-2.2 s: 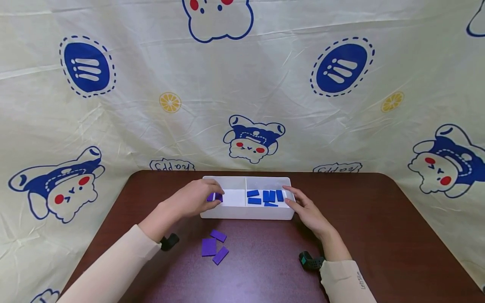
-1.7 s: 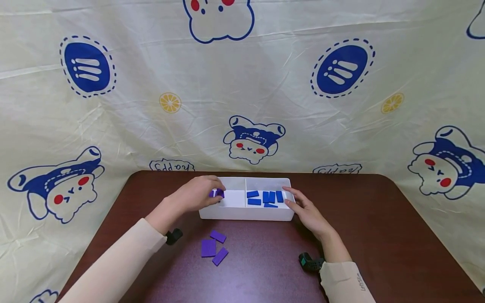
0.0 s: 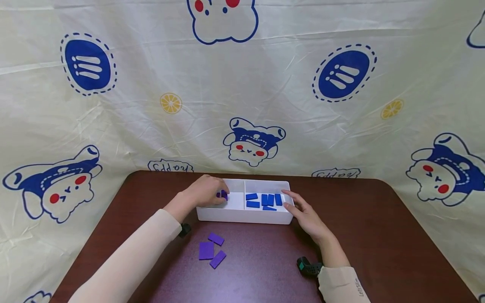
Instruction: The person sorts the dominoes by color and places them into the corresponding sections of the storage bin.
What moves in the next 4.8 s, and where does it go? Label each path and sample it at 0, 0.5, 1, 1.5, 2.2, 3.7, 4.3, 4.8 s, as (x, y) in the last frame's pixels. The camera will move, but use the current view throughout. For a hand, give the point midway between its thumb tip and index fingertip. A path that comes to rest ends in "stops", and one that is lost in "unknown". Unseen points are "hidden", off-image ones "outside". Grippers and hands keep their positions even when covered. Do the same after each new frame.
left hand: (237, 196) (235, 198) (235, 198) (234, 197) (235, 198) (234, 195) (225, 196) (221, 216)

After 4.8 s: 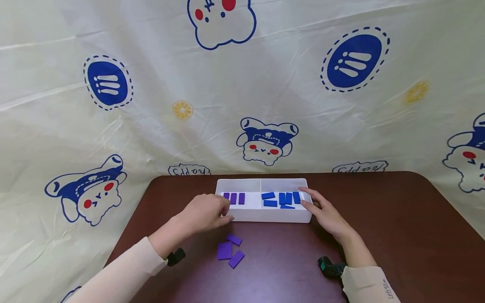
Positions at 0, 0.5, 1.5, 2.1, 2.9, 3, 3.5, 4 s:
purple domino: (234, 239) (233, 237) (237, 237) (238, 216) (246, 192) (246, 193) (250, 196) (250, 198)
left hand: (236, 217) (241, 234) (245, 234) (246, 217) (253, 194) (254, 194) (257, 196) (258, 198)

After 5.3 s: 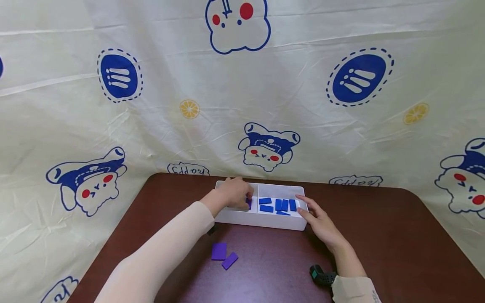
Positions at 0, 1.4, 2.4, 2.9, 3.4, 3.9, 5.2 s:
left hand: (258, 203) (253, 196) (249, 194) (231, 206) (224, 227) (227, 247) (225, 244)

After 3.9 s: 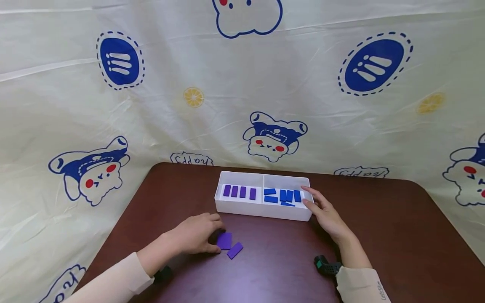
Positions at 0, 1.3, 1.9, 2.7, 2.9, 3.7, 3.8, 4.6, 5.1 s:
purple domino: (221, 241) (219, 237) (219, 236) (218, 234) (217, 233) (220, 208) (220, 203) (224, 192) (226, 196)
left hand: (232, 238) (230, 235) (230, 235) (229, 233) (229, 232) (230, 209) (230, 204) (234, 191) (236, 194)

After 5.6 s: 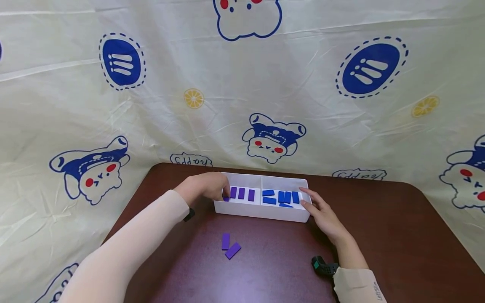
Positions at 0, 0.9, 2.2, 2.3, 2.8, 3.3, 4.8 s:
purple domino: (226, 242) (226, 242) (227, 241) (227, 241) (226, 241) (227, 239) (232, 192)
left hand: (234, 198) (234, 194) (238, 240) (238, 243) (239, 243) (239, 241) (244, 194)

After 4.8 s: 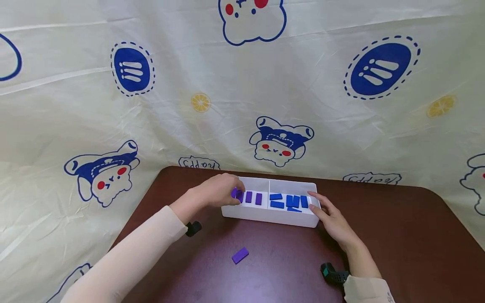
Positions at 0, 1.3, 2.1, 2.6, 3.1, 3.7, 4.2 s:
left hand: (251, 197) (250, 201) (252, 198) (249, 199) (251, 221) (251, 252) (252, 253)

